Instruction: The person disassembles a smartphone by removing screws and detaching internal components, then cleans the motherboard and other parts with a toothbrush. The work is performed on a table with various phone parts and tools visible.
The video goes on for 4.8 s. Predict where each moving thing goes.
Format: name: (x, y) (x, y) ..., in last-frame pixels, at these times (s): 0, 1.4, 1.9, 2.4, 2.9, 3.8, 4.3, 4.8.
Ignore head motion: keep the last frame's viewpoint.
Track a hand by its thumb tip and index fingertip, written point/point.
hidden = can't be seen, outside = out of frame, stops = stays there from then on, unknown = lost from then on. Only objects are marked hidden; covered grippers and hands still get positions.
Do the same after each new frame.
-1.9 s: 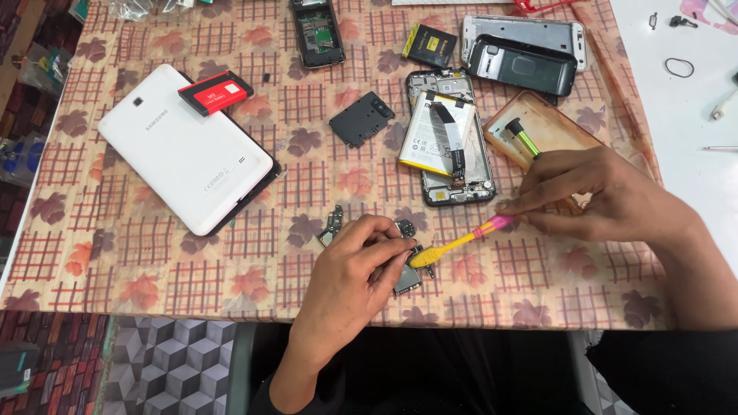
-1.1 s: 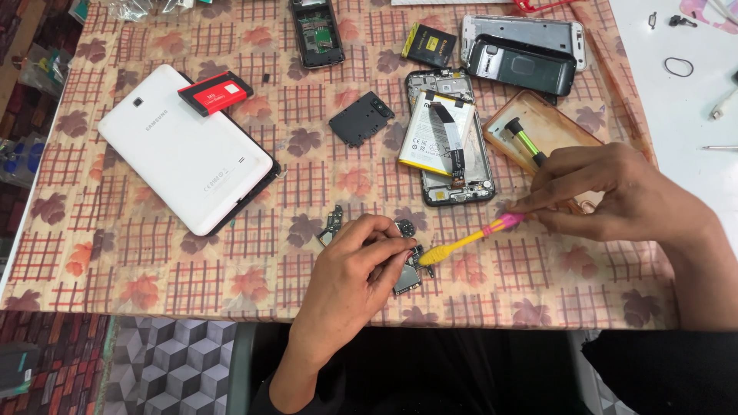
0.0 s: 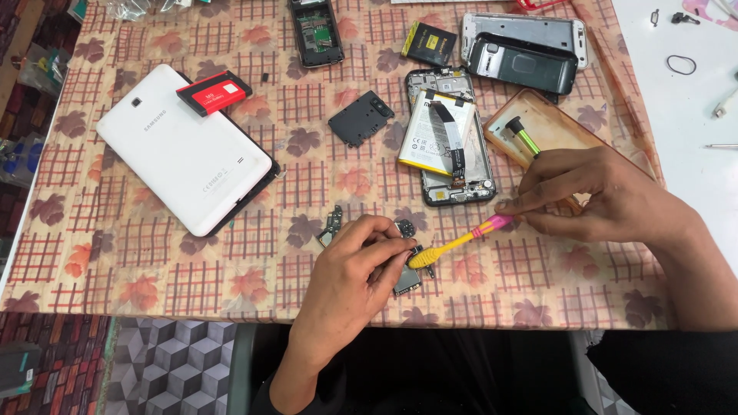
yellow and pink toothbrush: (490, 226) (491, 229) (491, 232) (493, 232) (491, 233) (503, 241) (500, 215) (507, 218)
right hand: (530, 224)/(508, 211) (533, 227)/(509, 214) (535, 226)/(509, 213) (537, 227)/(515, 215) (542, 229)/(516, 218) (544, 233)/(526, 222) (550, 215)/(529, 205) (549, 216)/(531, 204)

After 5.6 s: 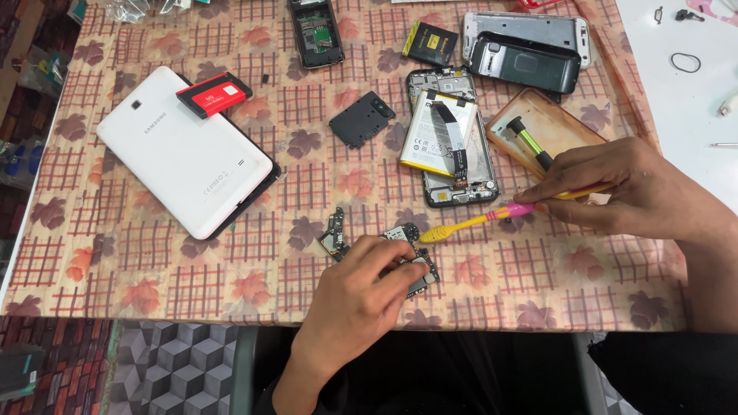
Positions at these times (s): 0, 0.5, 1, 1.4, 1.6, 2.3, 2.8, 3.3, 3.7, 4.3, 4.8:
yellow and pink toothbrush: (506, 212) (502, 213) (497, 224) (504, 229) (505, 239) (502, 250) (469, 253) (468, 245) (467, 232) (496, 209) (511, 225)
phone motherboard with silver shields: (408, 257) (407, 257) (408, 261) (406, 265) (406, 266) (412, 263) (412, 257) (413, 253) (412, 240) (416, 243) (418, 239)
left hand: (406, 282)/(418, 269) (415, 284)/(417, 275) (423, 284)/(418, 288) (404, 294)/(401, 294) (402, 304)/(400, 294) (383, 301)/(400, 281) (368, 307)/(392, 273) (374, 305)/(388, 269) (374, 304)/(389, 270) (411, 308)/(404, 264) (410, 308)/(405, 271)
right hand: (557, 212)/(533, 197) (546, 215)/(528, 202) (544, 225)/(523, 213) (551, 226)/(529, 216) (553, 233)/(528, 221) (547, 239)/(524, 231) (520, 255)/(500, 241) (521, 245)/(504, 240) (512, 234)/(497, 223) (555, 217)/(536, 201) (554, 225)/(535, 211)

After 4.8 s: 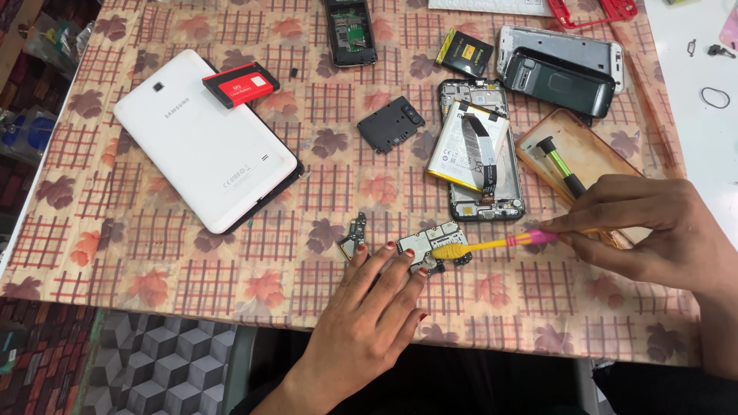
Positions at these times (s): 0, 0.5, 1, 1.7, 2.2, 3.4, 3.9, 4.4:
yellow and pink toothbrush: (525, 239) (500, 233) (496, 229) (511, 232) (516, 215) (509, 218) (542, 218) (540, 228)
left hand: (419, 314)/(418, 276) (419, 314)/(418, 278) (419, 312)/(418, 278) (418, 312)/(417, 276) (420, 310)/(419, 276) (418, 311)/(419, 275) (438, 324)/(433, 272) (417, 311)/(418, 280)
right hand: (568, 242)/(551, 227) (558, 224)/(532, 219) (551, 215)/(525, 214) (561, 221)/(543, 212) (565, 213)/(551, 206) (559, 219)/(545, 212) (595, 220)/(573, 205) (588, 227)/(569, 208)

